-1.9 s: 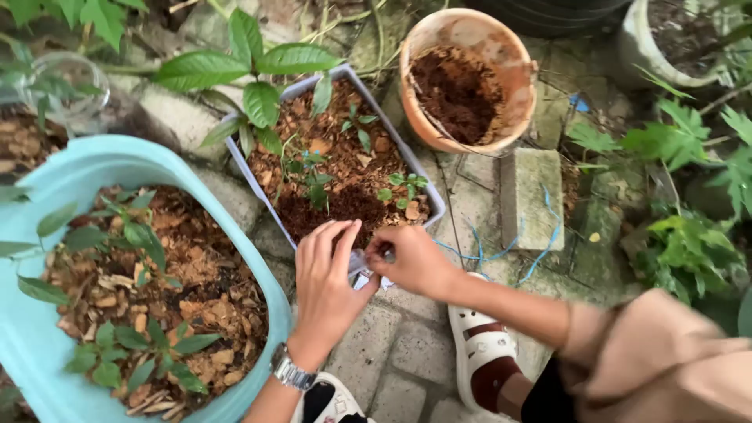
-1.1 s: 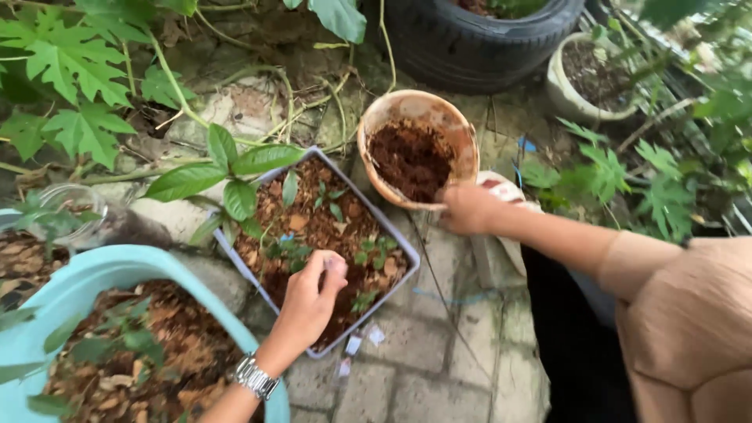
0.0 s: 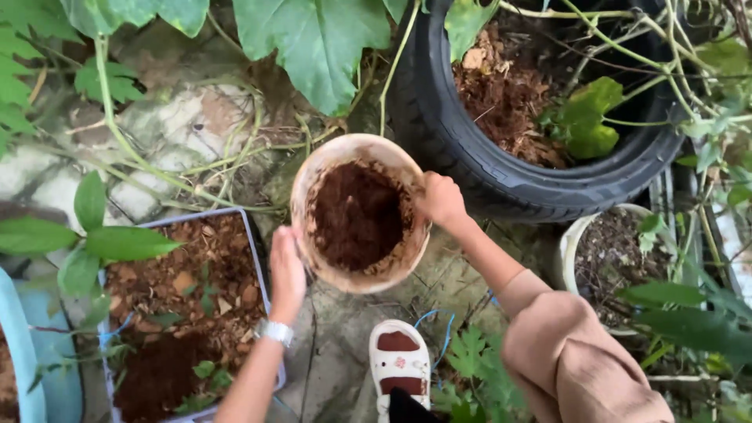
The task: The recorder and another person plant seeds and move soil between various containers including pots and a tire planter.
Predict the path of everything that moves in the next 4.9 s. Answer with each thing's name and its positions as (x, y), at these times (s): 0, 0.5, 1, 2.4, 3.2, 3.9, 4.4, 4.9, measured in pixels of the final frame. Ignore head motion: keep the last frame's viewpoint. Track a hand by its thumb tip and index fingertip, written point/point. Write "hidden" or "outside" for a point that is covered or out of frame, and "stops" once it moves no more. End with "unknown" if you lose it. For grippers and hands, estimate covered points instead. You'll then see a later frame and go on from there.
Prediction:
handful of reddish-brown soil: hidden hidden hidden (378, 193) (506, 79) (519, 50) (514, 39) hidden
left hand: (281, 235)/(298, 242) (244, 235)/(255, 244) (273, 210)/(278, 226) (356, 118)/(357, 112) (408, 70)/(410, 69) (396, 75)/(398, 75) (398, 69)/(402, 71) (399, 72)/(405, 76)
right hand: (417, 196)/(423, 192) (365, 254)/(376, 198) (370, 239)/(369, 203) (363, 216)/(368, 183) (500, 97)/(520, 72) (501, 62)/(525, 48) (502, 59)/(498, 48) (495, 36)/(504, 19)

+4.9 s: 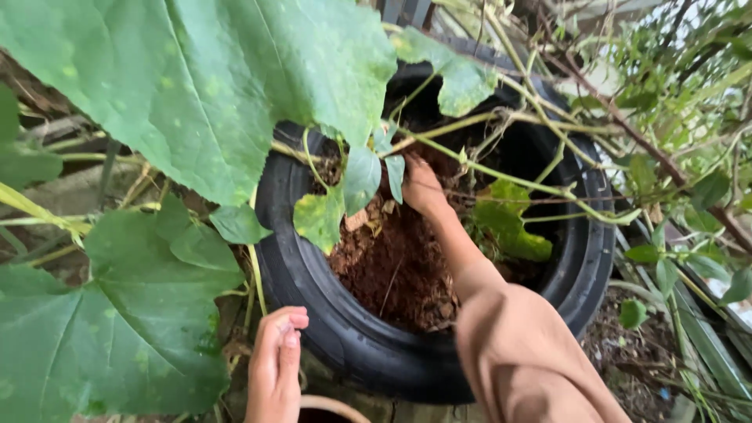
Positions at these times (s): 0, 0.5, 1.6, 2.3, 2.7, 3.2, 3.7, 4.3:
small clear seed packet: (288, 333) (272, 327) (268, 336) (256, 347) outside outside outside outside
left hand: (291, 332)/(303, 324) (275, 331)/(288, 317) (271, 338)/(284, 323) (258, 347)/(271, 332) outside/(259, 418) outside outside outside
right hand: (400, 168)/(400, 146) (415, 184)/(417, 165) (409, 180)/(404, 170) (422, 200)/(406, 183) (401, 360)/(396, 356) outside outside outside

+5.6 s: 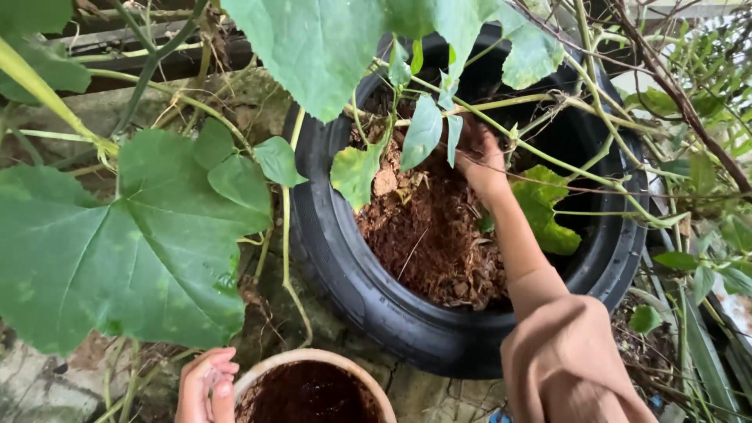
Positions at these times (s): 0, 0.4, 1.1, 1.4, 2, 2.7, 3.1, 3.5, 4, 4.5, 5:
small clear seed packet: (213, 377) (222, 372) (227, 363) (233, 367) (227, 367) (280, 330) (257, 334) (258, 332) (282, 344) (322, 415) outside
left hand: (222, 376)/(221, 356) (231, 371)/(227, 351) (239, 359)/(237, 340) (242, 366)/(239, 348) (238, 367)/(236, 349) (291, 334)/(291, 316) (269, 334)/(268, 317) (271, 335)/(270, 319) (302, 347)/(291, 320) outside/(328, 381) outside
right hand: (457, 154)/(474, 129) (427, 161)/(427, 138) (429, 162)/(423, 150) (427, 158)/(436, 150) (438, 157)/(451, 139) (436, 147)/(439, 139) (448, 151)/(449, 146) (448, 146)/(452, 140) (445, 195)/(449, 170) (457, 312)/(466, 302) outside

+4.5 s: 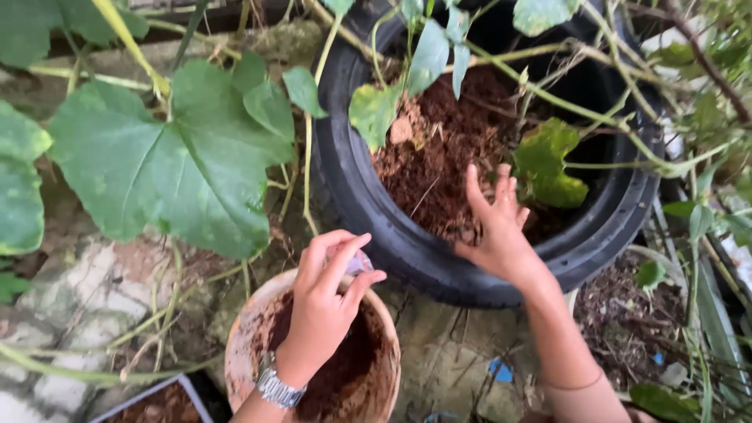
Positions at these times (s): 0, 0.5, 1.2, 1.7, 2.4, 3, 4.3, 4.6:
small clear seed packet: (357, 263) (400, 306) (398, 315) (397, 316) (385, 308) (403, 309) (403, 325) (409, 330)
left hand: (379, 275)/(364, 237) (406, 319)/(397, 279) (406, 331)/(397, 290) (403, 334)/(396, 294) (401, 325)/(398, 285) (395, 317)/(407, 278) (367, 258)/(433, 251) (365, 256)/(433, 252)
right hand: (466, 226)/(474, 216) (415, 317)/(414, 297) (417, 315)/(414, 305) (410, 328)/(406, 310) (414, 331)/(413, 293) (400, 330)/(420, 292) (409, 355)/(399, 309) (410, 354)/(400, 316)

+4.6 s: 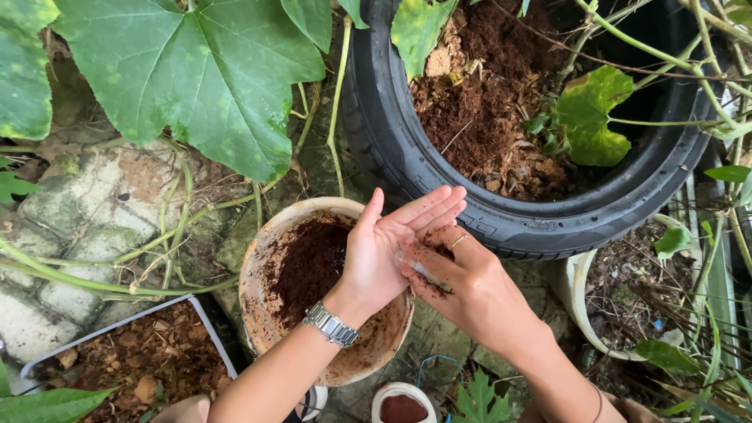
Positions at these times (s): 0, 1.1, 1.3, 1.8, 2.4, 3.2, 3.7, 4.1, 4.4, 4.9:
small clear seed packet: (414, 263) (423, 266) (424, 265) (426, 264) (434, 262) (473, 242) (437, 255) (433, 260) (446, 249) (444, 254)
pinch of small pale seeds: hidden (397, 255) (396, 254) (396, 254) (391, 251) (385, 265) hidden hidden hidden hidden
left hand: (377, 185)/(450, 188) (369, 184)/(444, 185) (369, 182)/(444, 183) (369, 183)/(444, 184) (359, 180)/(435, 175) (384, 206)/(428, 209) (422, 244)/(436, 235) (420, 244)/(433, 236) (423, 248)/(438, 240) (419, 242)/(435, 244)
right hand: (412, 286)/(406, 248) (416, 283)/(414, 243) (415, 284)/(416, 245) (417, 285)/(417, 245) (418, 279)/(430, 249) (466, 254)/(471, 223) (428, 269)/(441, 236) (440, 267)/(444, 252) (447, 256)/(453, 247) (441, 259)/(447, 248)

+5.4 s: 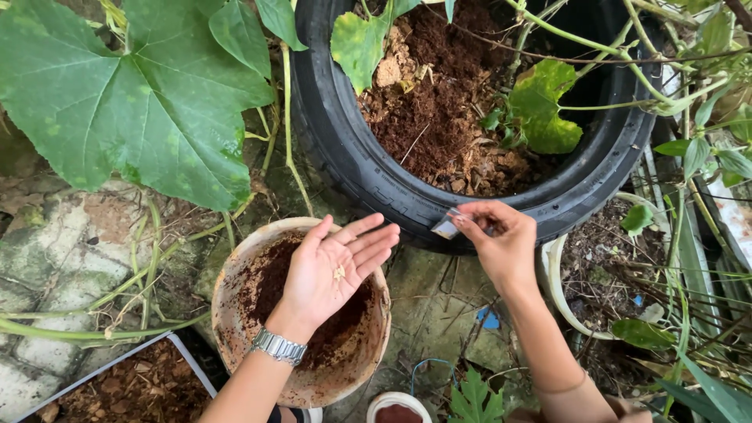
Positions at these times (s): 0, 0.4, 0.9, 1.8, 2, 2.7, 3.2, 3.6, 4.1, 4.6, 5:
pinch of small pale seeds: (338, 273) (339, 273) (360, 262) (376, 260) (384, 255) hidden hidden hidden hidden hidden hidden
left hand: (332, 216)/(383, 220) (322, 212)/(377, 209) (313, 200)/(381, 176) (316, 201)/(381, 170) (320, 198)/(386, 170) (356, 171)/(409, 146) (227, 184)/(284, 168) (206, 206)/(260, 192) (209, 199)/(260, 191) stops
right hand: (458, 220)/(460, 211) (456, 209)/(469, 201) (380, 279)/(375, 258) (383, 268)/(380, 254) (387, 263)/(388, 253) (406, 236)/(408, 229) (470, 97)/(470, 99) (459, 91)/(463, 78) (482, 71)/(475, 73) (483, 66)/(490, 62) (465, 62)/(478, 61)

